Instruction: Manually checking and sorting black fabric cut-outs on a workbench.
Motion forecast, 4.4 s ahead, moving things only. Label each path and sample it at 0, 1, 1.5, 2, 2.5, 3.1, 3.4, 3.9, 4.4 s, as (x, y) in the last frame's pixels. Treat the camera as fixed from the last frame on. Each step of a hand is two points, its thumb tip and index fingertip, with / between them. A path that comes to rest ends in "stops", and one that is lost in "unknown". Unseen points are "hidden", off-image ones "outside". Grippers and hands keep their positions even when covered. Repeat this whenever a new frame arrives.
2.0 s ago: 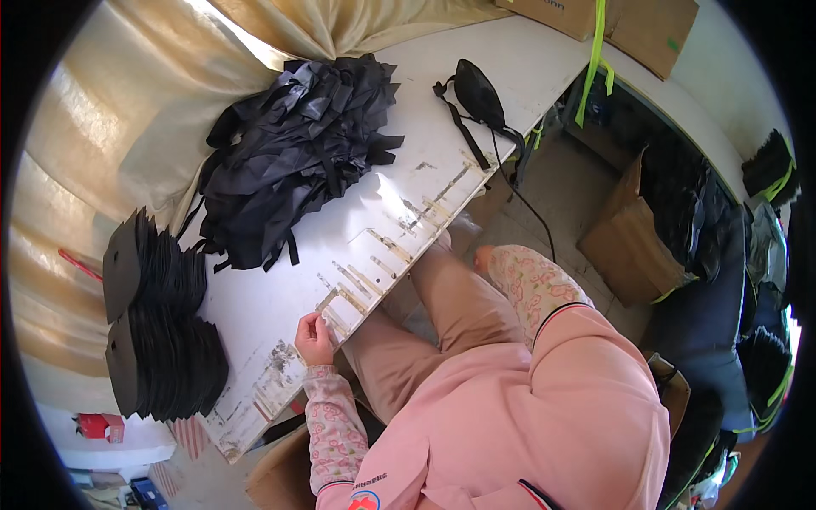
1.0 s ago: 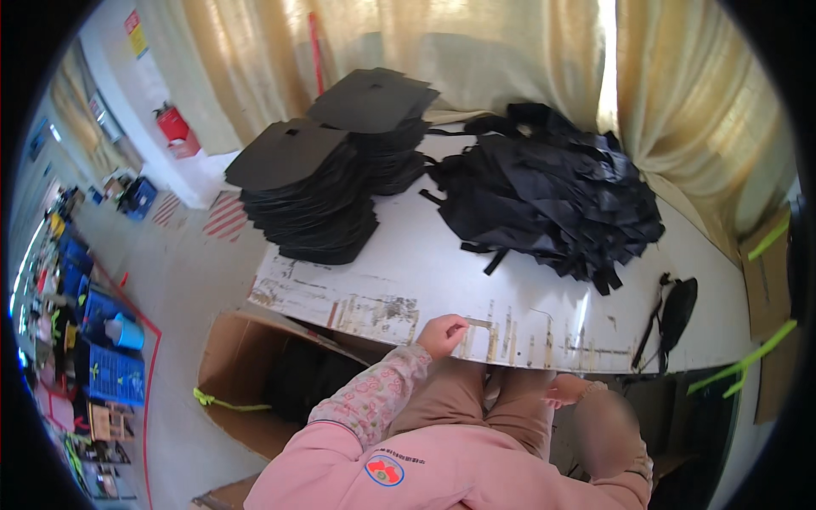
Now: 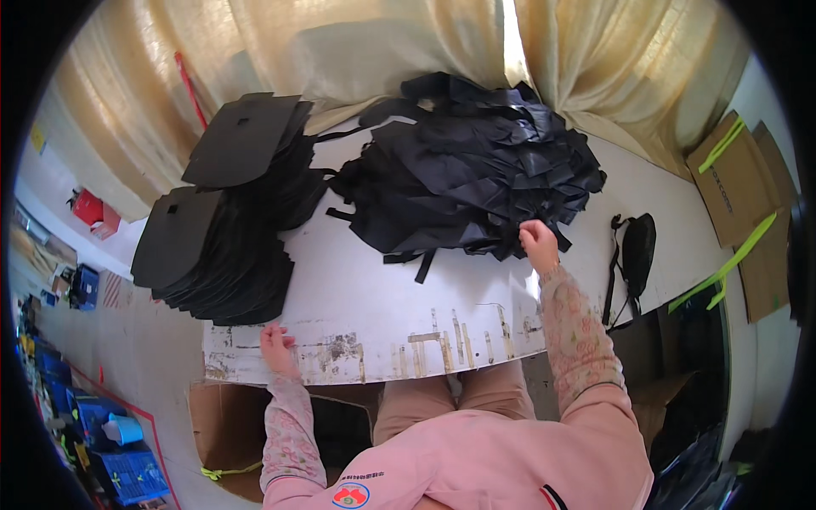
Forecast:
black fabric piece with strap: hidden (475, 257) (456, 296) (401, 315) (384, 302) (395, 352) (423, 390) (429, 352) (422, 345)
left hand: (272, 327)/(275, 325) (452, 250)/(459, 238) (446, 336)/(443, 319) (400, 337)/(373, 293) (450, 331)/(441, 308) (313, 330)/(317, 318) (287, 360)/(284, 353) (336, 334)/(322, 329) (329, 317)/(317, 322)
right hand: (516, 234)/(516, 231) (490, 284)/(492, 275) (499, 299)/(493, 263) (462, 308)/(458, 306) (456, 375)/(454, 336) (487, 398)/(480, 374) (528, 357)/(531, 348) (488, 355)/(482, 319) (459, 344)/(451, 297)

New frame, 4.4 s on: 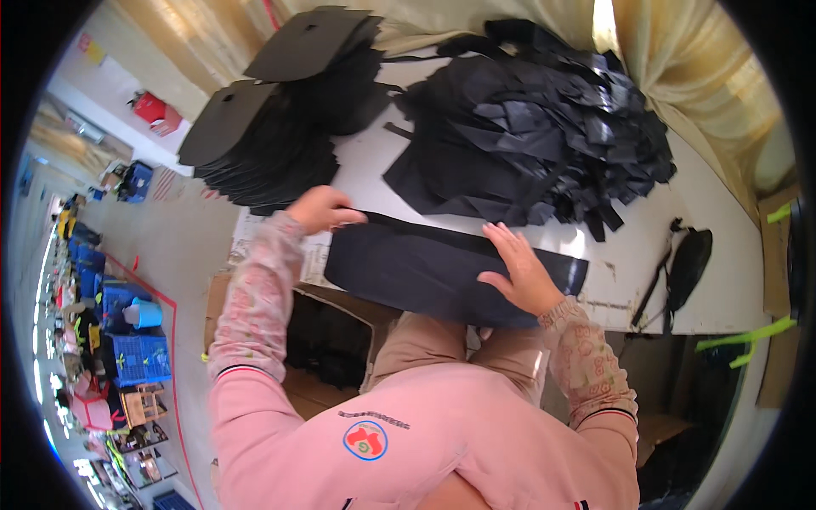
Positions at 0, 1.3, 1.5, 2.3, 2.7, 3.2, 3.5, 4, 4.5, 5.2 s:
stack of black slotted panels: (261, 153) (261, 153) (271, 155) (314, 161) (322, 152) stops
black fabric piece with strap: (446, 272) (436, 268) (435, 265) (451, 273) (450, 277) (458, 276) (460, 275) (475, 294) (403, 250) (416, 259)
stiff black slotted panel: (227, 122) (227, 122) (227, 122) (227, 122) (227, 122) (299, 114) (288, 91) (439, 203) (477, 268) (494, 275)
left hand: (363, 221)/(350, 224) (317, 202)/(326, 206) (318, 207)/(322, 208) (381, 216)/(383, 219) (396, 206)/(405, 214) (305, 148)/(290, 95) (282, 121)/(284, 97) (395, 238)/(403, 214) (432, 328)/(463, 299) (490, 249)/(487, 236)
right hand: (483, 283)/(488, 230) (475, 235)/(473, 242) (473, 236)/(472, 242) (472, 237)/(470, 241) (472, 235)/(470, 240) (471, 234)/(467, 239) (468, 229)/(463, 235) (473, 230)/(473, 228) (471, 243)/(478, 235) (496, 253)/(488, 242)

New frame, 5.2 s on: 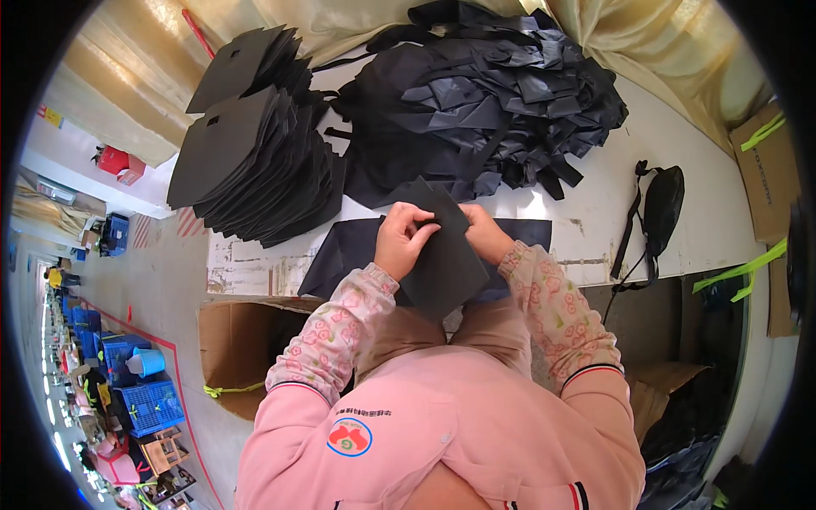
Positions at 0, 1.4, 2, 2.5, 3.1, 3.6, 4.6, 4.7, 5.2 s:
black fabric piece with strap: (354, 252) (392, 266) stops
black fabric piece with strap: hidden hidden hidden hidden (471, 184) (440, 127) (405, 177) (398, 187) (402, 312)
stiff black slotted panel: (440, 252) (473, 262) (471, 259) (479, 258) (478, 265) stops
left hand: (436, 228)/(429, 216) (454, 225)/(459, 208) (456, 244)/(471, 233) (466, 225)/(477, 205) (463, 292)/(469, 247) (392, 148)/(382, 132) (393, 170)/(388, 151) (363, 176)/(359, 160) (274, 274)/(275, 267)
right hand: (443, 231)/(433, 221) (491, 247)/(486, 209) (489, 248)/(486, 212) (497, 239)/(500, 212) (489, 197)/(495, 186) (474, 94)/(494, 105) (446, 201)/(444, 182) (449, 230)/(452, 215) (523, 350)/(521, 336)

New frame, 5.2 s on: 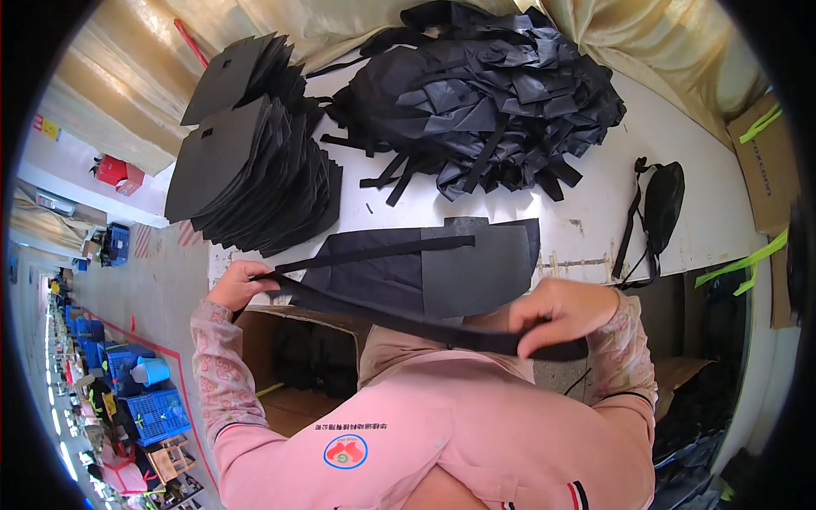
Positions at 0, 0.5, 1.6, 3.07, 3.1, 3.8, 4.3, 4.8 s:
black fabric piece with strap: (402, 321) (417, 291) (431, 292) (415, 272) (415, 272) (394, 272) (369, 285) (390, 277)
stiff black slotted panel: (213, 159) (213, 159) (213, 159) (213, 159) (213, 159) (213, 159) (217, 159) (175, 128)
left hand: (274, 285)/(275, 278) (339, 261)/(328, 252) (465, 242)/(457, 215) (320, 262)/(313, 247) (320, 261)/(313, 246) (312, 245)/(310, 237) (232, 183)/(215, 163) (177, 215)/(167, 189)
right hand: (523, 357)/(521, 342) (504, 276)/(505, 261) (490, 274)/(470, 253) (518, 236)/(515, 214) (517, 234)/(515, 209) (429, 270)/(419, 215) (385, 243)/(381, 241) (392, 218)/(396, 217)

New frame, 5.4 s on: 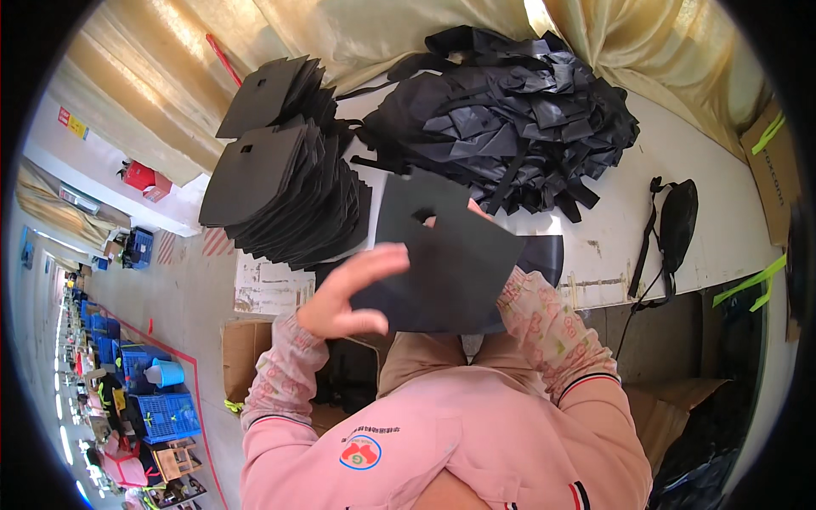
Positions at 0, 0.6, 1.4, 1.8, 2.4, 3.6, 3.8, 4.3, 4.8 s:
black fabric piece with strap: (363, 283) (412, 305) (394, 291) stops
black fabric piece with strap: hidden hidden hidden hidden hidden hidden (450, 131) (445, 128) (416, 167)
stiff black slotted panel: (440, 255) (453, 262) (496, 281) (497, 283) (502, 279) (494, 282) stops
left hand: (391, 316)/(405, 264) (418, 240)/(413, 234) (402, 251)/(400, 233) (476, 267)/(486, 258) (484, 265)/(495, 253) (485, 323)/(494, 279) unknown
right hand: (432, 236)/(432, 227) (454, 268)/(435, 242) (507, 267)/(506, 249) (503, 273)/(509, 250) (504, 273)/(515, 258) (451, 149)/(454, 144) (448, 150)/(450, 142) (468, 111)/(472, 84) (468, 175)/(480, 129)

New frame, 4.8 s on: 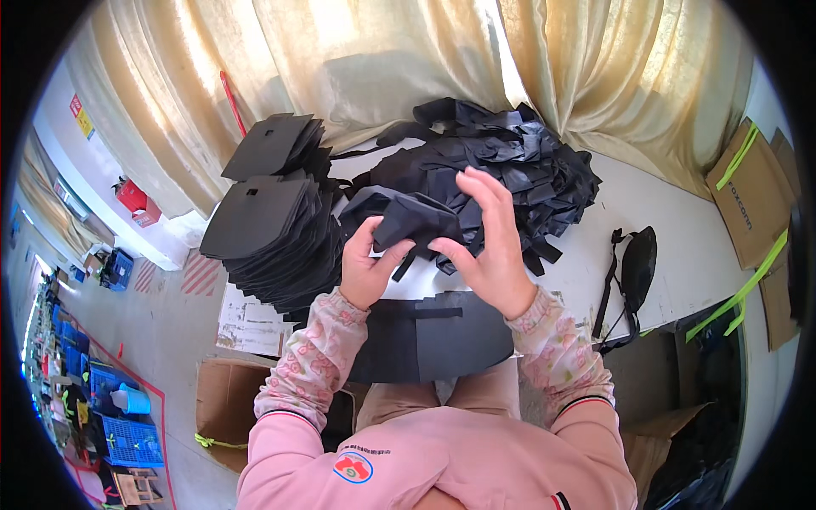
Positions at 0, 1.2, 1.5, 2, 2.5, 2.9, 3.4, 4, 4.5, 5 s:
black fabric piece with strap: (405, 223) (405, 372) (405, 344) (406, 344) (410, 343) (401, 342) (393, 344) (396, 342) (403, 340) (409, 340)
stiff black slotted panel: (252, 218) (252, 218) (252, 218) (252, 218) (252, 218) (252, 218) (252, 218) (254, 217) (257, 214) (390, 285)
left hand: (410, 245)/(400, 224) (282, 360)/(281, 354) (313, 326)/(308, 322) (318, 321)/(315, 314) (318, 320)/(317, 311) (280, 310)/(280, 303) (355, 284)/(338, 290) (263, 258)/(251, 229) (242, 259)/(242, 225) (338, 332)/(354, 304)
right hand: (448, 230)/(459, 194) (506, 371)/(503, 363) (495, 313)/(499, 305) unknown

